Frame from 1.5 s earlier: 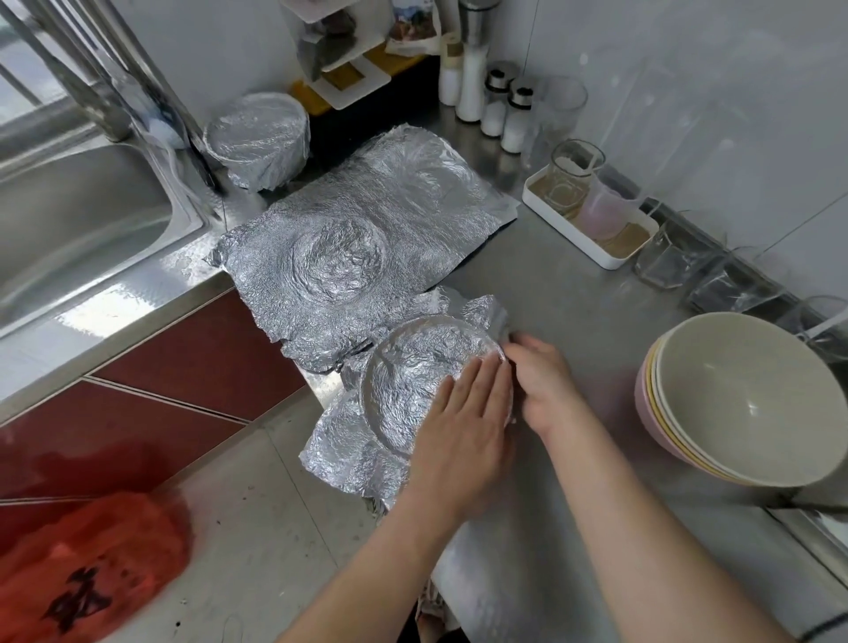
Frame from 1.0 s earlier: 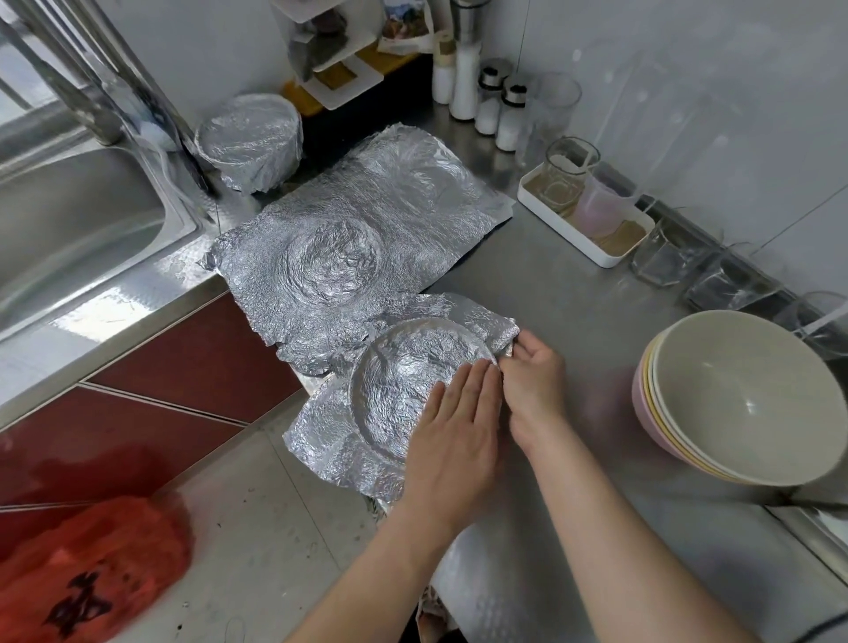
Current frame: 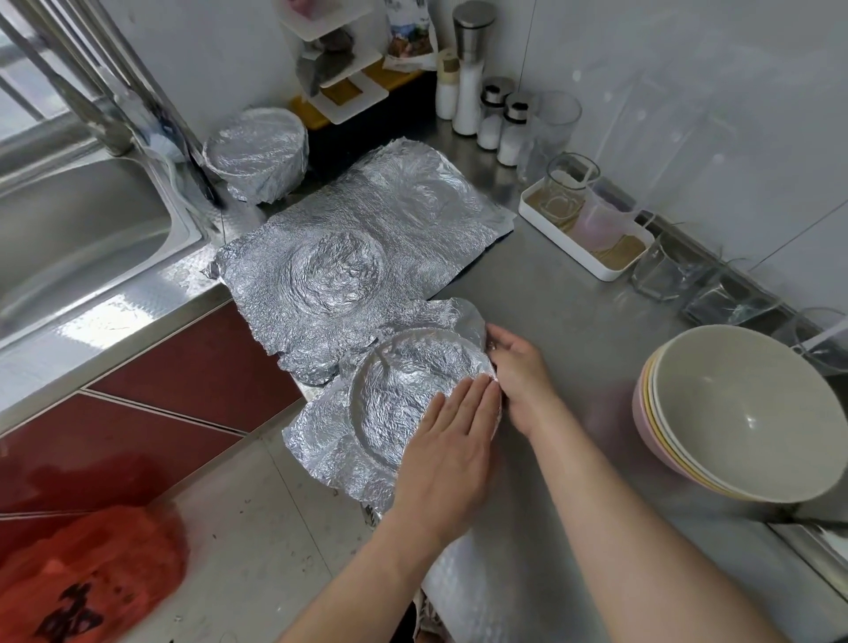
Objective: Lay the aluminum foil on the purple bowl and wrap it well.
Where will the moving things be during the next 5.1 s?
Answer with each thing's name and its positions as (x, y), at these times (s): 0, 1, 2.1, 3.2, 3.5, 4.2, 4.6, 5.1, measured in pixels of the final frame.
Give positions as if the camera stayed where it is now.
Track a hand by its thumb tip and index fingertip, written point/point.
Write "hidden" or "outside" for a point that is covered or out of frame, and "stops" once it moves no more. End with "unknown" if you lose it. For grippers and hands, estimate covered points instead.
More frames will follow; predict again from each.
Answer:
foil-covered purple bowl: (423, 400) (420, 396) (422, 419) (417, 420) (413, 420) (418, 423) (425, 424) (425, 421)
left hand: (489, 445)/(490, 384) (376, 395)/(368, 350) (406, 335)/(410, 327) (481, 400)/(449, 356) (489, 415)/(459, 362) (373, 383)/(356, 353) (391, 379)/(381, 347) (453, 430)/(445, 388)
right hand: (480, 351)/(465, 329) (471, 344)/(467, 320) (445, 343)/(432, 335) (497, 362)/(502, 355) (475, 361)/(465, 348) (467, 358)/(461, 342) (481, 378)/(480, 353) (472, 361)/(460, 341)

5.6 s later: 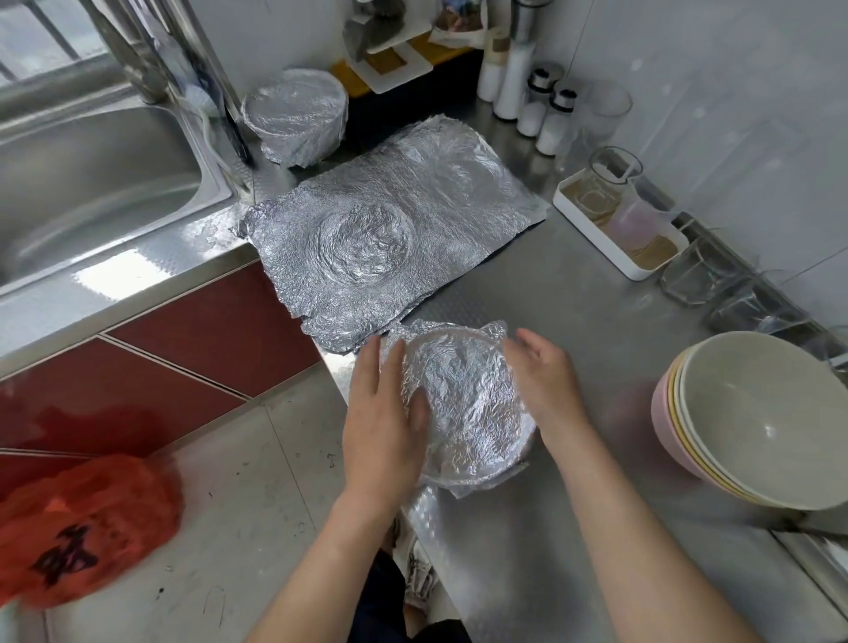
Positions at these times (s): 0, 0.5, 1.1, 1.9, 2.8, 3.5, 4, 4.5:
left hand: (417, 389)/(400, 341) (418, 374)/(399, 335) (420, 378)/(412, 334) (419, 385)/(409, 342) (422, 374)/(421, 333) (428, 364)/(434, 324) (452, 327)/(448, 336) (399, 390)/(387, 357)
right hand: (501, 344)/(508, 338) (486, 329)/(488, 336) (493, 343)/(493, 325) (499, 335)/(497, 348) (480, 337)/(483, 319) (483, 340)/(481, 317) (477, 338)/(468, 336) (488, 322)/(490, 349)

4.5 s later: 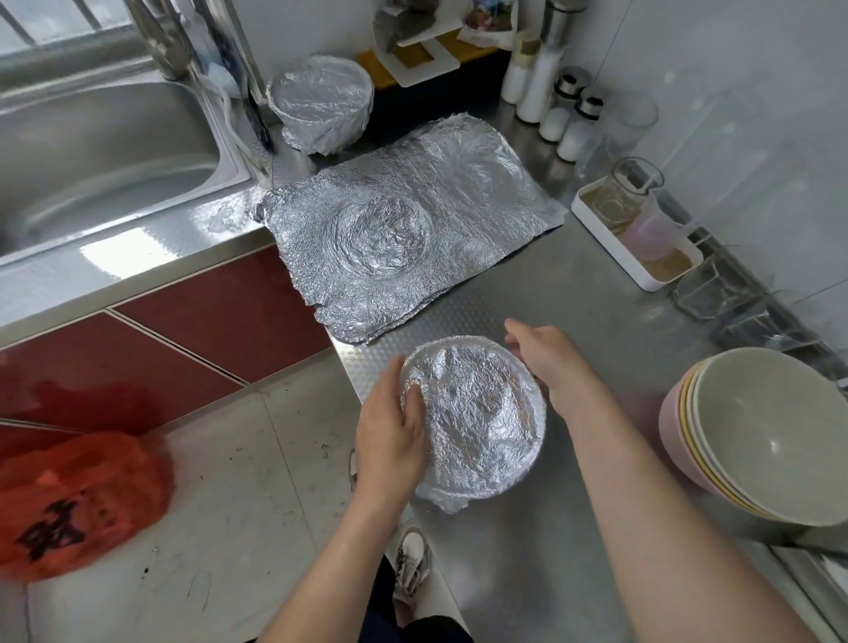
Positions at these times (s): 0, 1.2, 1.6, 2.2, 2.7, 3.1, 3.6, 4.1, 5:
foil-covered purple bowl: (470, 418) (465, 421) (464, 420) (467, 418) (481, 416) (497, 424) (481, 422) (476, 405) (473, 399)
left hand: (415, 383)/(404, 350) (430, 341)/(435, 341) (462, 333)/(467, 316) (452, 334)/(458, 356) (432, 342)/(421, 382) (422, 415)/(412, 367) (425, 366)/(416, 336) (400, 392)/(389, 359) (404, 373)/(404, 351)
right hand: (505, 322)/(504, 349) (469, 337)/(464, 344) (468, 338)/(459, 327) (459, 337)/(454, 332) (441, 339)/(436, 323) (535, 366)/(535, 360) (485, 339)/(474, 345) (550, 318)/(552, 293) (553, 359)/(526, 397)

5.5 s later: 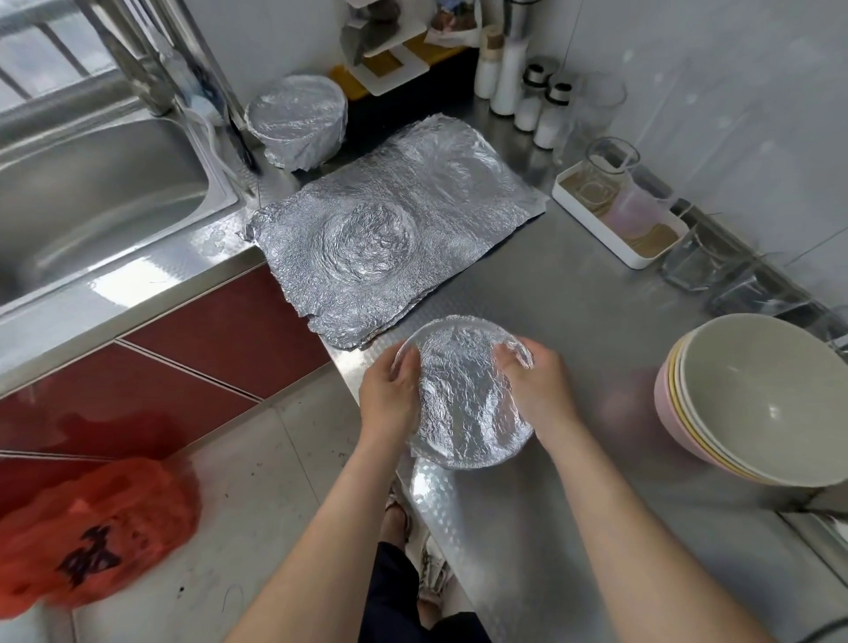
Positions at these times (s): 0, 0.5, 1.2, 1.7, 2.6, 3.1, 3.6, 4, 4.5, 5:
foil-covered purple bowl: (464, 391) (468, 394) (470, 399) (474, 406) (463, 408) (466, 408) (466, 406) (500, 405) (501, 364) (480, 262)
crinkled aluminum foil sheet: (392, 227) (392, 227) (392, 227) (392, 227) (392, 227) (392, 227) (392, 227) (392, 227) (392, 229) (420, 290)
left hand: (412, 347)/(412, 340) (417, 335)/(426, 343) (445, 320)/(445, 300) (397, 367)/(409, 360) (392, 394)/(375, 388) (403, 373)/(408, 375) (392, 378)/(389, 359) (415, 369)/(408, 358) (388, 313)/(395, 298) (415, 387)/(426, 361)
right hand: (496, 342)/(498, 336) (494, 323)/(494, 351) (481, 316)/(471, 309) (557, 376)/(545, 369) (553, 305)/(522, 313) (536, 368)/(522, 372) (524, 358)/(510, 353) (522, 335)/(517, 332) (529, 299)/(526, 310) (521, 251)/(516, 259)

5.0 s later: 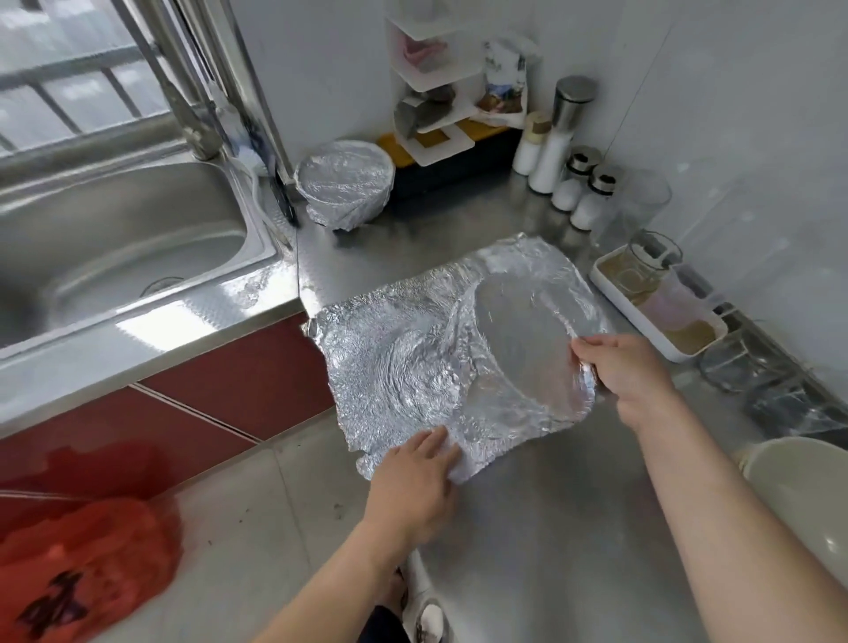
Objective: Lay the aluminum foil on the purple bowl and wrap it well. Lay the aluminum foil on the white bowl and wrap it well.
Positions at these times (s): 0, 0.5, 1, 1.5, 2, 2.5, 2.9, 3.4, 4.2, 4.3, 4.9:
foil-covered purple bowl: (526, 350) (486, 273) (455, 186) (457, 205) (448, 222) (427, 217) (429, 215) (436, 209) (435, 202) stops
crinkled aluminum foil sheet: (448, 355) (488, 405) stops
left hand: (450, 474)/(459, 444) (416, 280)/(406, 281) (420, 197)/(417, 199) (403, 197)/(421, 216) (405, 198)/(398, 202) (398, 226)/(385, 230) (382, 221)/(387, 227) (396, 211)/(398, 218) (428, 221)/(406, 204) (418, 216)/(408, 203) (418, 228)/(402, 200)
right hand: (569, 343)/(566, 354) (537, 288)/(532, 289) (507, 191)/(501, 192) (505, 207)/(501, 210) (459, 175)/(456, 179) (503, 236)/(494, 241) (491, 229)/(480, 231) (490, 185)/(475, 208) (486, 179)/(474, 194) (486, 180)/(477, 194) (496, 173)/(498, 180)

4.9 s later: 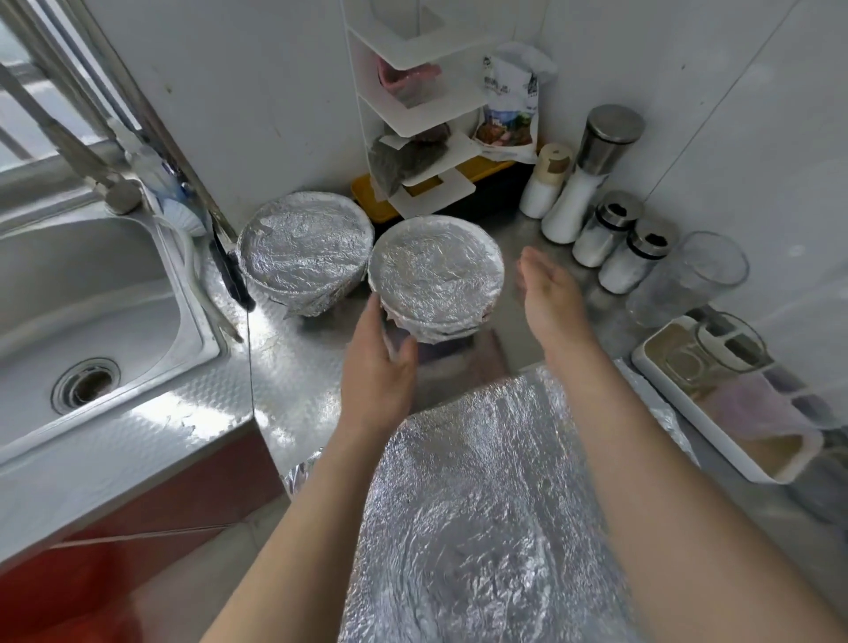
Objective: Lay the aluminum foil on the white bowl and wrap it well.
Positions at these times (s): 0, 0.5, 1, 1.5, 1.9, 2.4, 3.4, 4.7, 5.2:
crinkled aluminum foil sheet: (504, 510) (518, 551) (508, 602) outside outside outside outside (502, 598) outside
left hand: (415, 333)/(389, 291) outside/(529, 591) outside/(517, 621) outside outside outside outside outside (473, 503)/(458, 458)
right hand: (521, 252)/(518, 251) (585, 596)/(579, 527) outside/(655, 597) outside outside outside outside (597, 567)/(599, 563) outside

